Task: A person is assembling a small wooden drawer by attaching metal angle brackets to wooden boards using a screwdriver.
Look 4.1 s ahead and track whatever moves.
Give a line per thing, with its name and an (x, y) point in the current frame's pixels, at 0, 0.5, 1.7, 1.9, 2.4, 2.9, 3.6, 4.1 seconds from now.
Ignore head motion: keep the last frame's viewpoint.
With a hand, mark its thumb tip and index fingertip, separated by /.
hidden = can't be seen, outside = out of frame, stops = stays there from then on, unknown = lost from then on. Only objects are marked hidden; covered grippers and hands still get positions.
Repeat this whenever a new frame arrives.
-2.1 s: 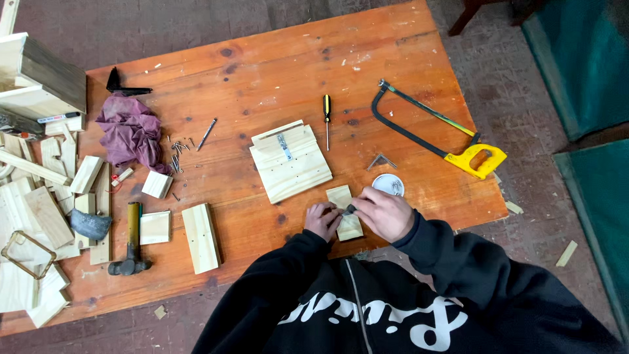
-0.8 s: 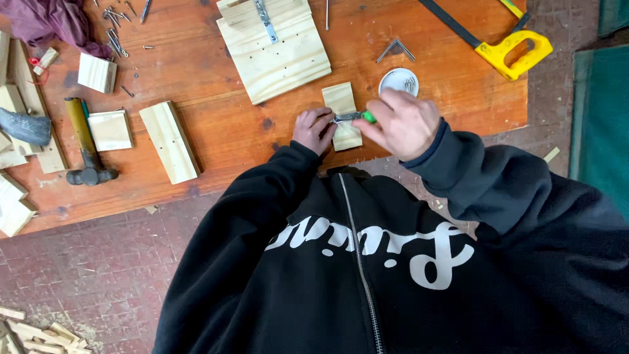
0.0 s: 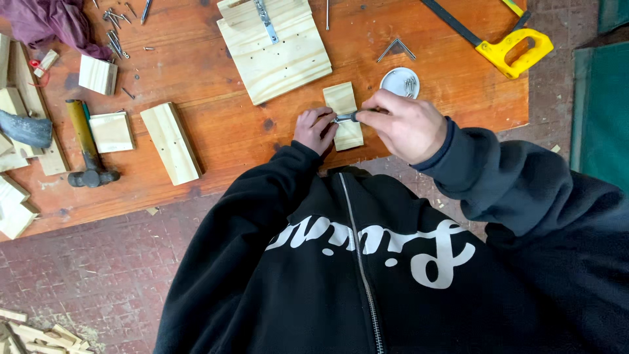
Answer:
right hand: (372, 124)/(363, 119) (367, 111)/(366, 96) (356, 126)/(363, 112) (362, 124)/(366, 101) (361, 118)/(375, 106) (365, 121)/(359, 119) (353, 118)/(379, 117) (360, 122)/(357, 127)

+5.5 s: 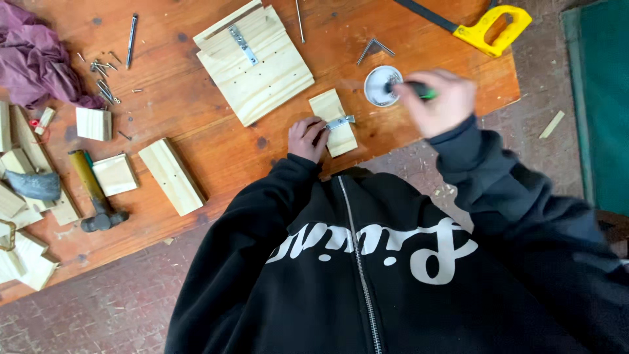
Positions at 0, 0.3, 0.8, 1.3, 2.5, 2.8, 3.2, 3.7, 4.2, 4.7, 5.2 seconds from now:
green and black screwdriver: (405, 88) (380, 104) (359, 102) stops
small wooden board with angle bracket: (333, 123) (334, 121) (331, 122) (323, 122) (317, 109) (316, 108) (324, 113) (326, 112) (333, 107) (326, 104) (317, 108)
wide wooden drawer base with side wall: (255, 65) (255, 65) (255, 65) (255, 65) (255, 65) (255, 65) (253, 58) (261, 81) (270, 104) (281, 118) (280, 120)
left hand: (328, 129)/(326, 122) (330, 127)/(330, 123) (327, 128)/(326, 127) (322, 129)/(321, 128) (301, 116)/(301, 113) (277, 104)/(275, 102) (258, 102)/(245, 82) (277, 120)/(258, 102) (301, 138)/(279, 124) (317, 152)/(292, 137) (323, 151)/(303, 129)
right hand: (390, 95)/(398, 88) (383, 123)/(389, 114) (362, 122)/(372, 119) (357, 128)/(369, 120) (294, 133)/(314, 86) (304, 122)/(326, 84) (326, 102)/(323, 101) (316, 108)/(322, 103) (324, 107)/(329, 98) (321, 112)/(331, 99) (314, 116)/(320, 91)

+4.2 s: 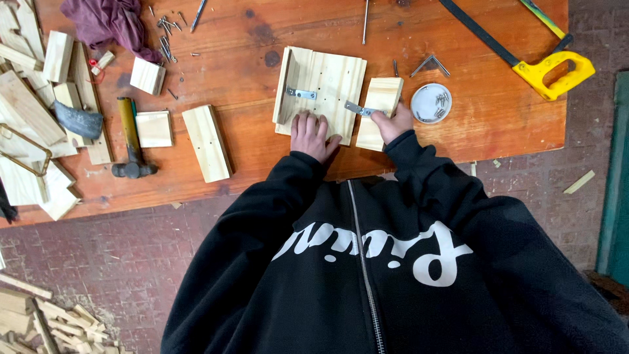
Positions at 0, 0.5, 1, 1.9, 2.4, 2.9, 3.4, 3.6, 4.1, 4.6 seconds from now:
small wooden board with angle bracket: (378, 112) (371, 108) (361, 110) (361, 108) (370, 102) stops
wide wooden drawer base with side wall: (319, 94) (328, 110) (326, 112) (327, 111) (335, 106) (344, 110) (344, 115) (343, 114) (337, 115) (335, 114)
left hand: (340, 135)/(323, 116) (353, 151)/(333, 132) (359, 152)/(346, 126) (361, 153)/(348, 125) (373, 149)/(355, 122) (390, 140)/(367, 118) (387, 143)/(365, 121) (388, 141)/(366, 121) (384, 142)/(361, 124) (382, 145)/(360, 120)
right hand: (370, 110)/(376, 103) (365, 115)/(377, 104) (358, 116)/(369, 93) (358, 111)/(371, 90) (410, 131)/(412, 127) (418, 117)/(419, 115) (424, 110)/(426, 109) (421, 89)/(423, 87) (350, 104)/(353, 106) (354, 105)/(354, 112)

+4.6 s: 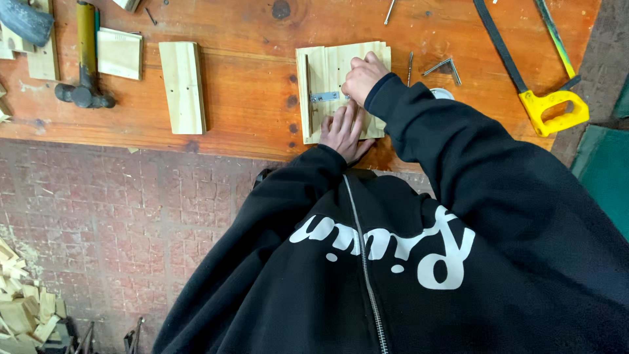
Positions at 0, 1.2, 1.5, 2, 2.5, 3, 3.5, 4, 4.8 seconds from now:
green and black screwdriver: (410, 71) (410, 71) (410, 71) (404, 114) (452, 83) (391, 86) (377, 85) (372, 85) (370, 82)
right hand: (356, 89)/(355, 96) (354, 90)/(355, 94) (363, 86)/(371, 78) (393, 136)/(411, 124) (457, 99)/(478, 92) (401, 93)/(402, 70) (390, 90)/(383, 76) (387, 83)/(375, 70) (367, 92)/(373, 52)

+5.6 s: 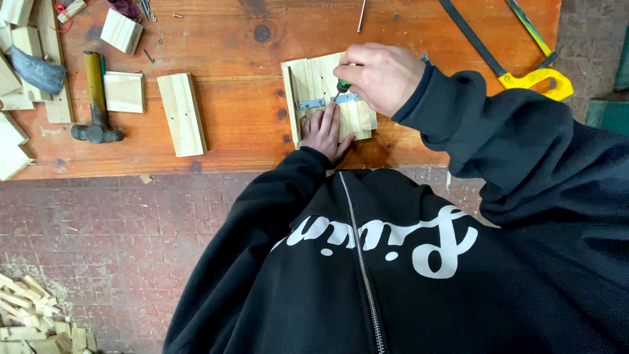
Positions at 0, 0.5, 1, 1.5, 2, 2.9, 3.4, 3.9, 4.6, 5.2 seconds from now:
green and black screwdriver: (342, 87) (343, 78) (337, 86) (356, 77) (407, 103) (396, 111) stops
left hand: (354, 134)/(337, 108) (353, 134)/(336, 107) (353, 135)/(337, 108) (353, 133)/(338, 105) (352, 127)/(338, 98) (355, 125)/(357, 108) (352, 119)/(352, 101) stops
right hand: (349, 89)/(341, 74) (336, 76)/(361, 60) (350, 83)/(345, 80) (347, 71)/(369, 66) (401, 124)/(406, 118) (404, 114)/(410, 112) (411, 94)/(413, 95) (388, 69)/(392, 67) (351, 84)/(348, 90) (349, 82)/(353, 91)

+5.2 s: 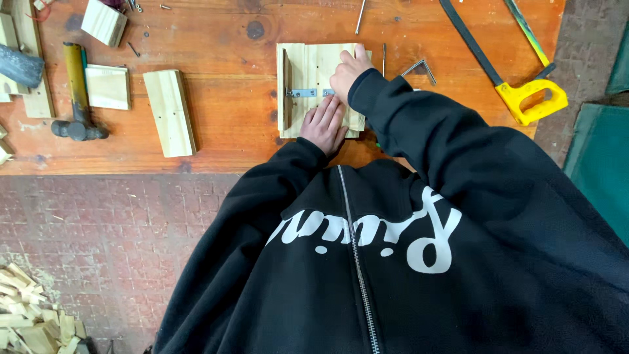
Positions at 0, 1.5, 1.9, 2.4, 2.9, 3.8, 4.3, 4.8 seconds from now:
green and black screwdriver: (383, 61) (458, 80) (380, 83) (375, 81) (370, 92) (370, 93) (366, 92) (360, 98)
right hand: (344, 82)/(348, 91) (466, 90)/(507, 76) (394, 91)/(401, 57) (388, 85)/(390, 51) (381, 95)/(378, 84) (385, 99)/(379, 86) (384, 101)/(376, 94) (370, 113)/(365, 101)

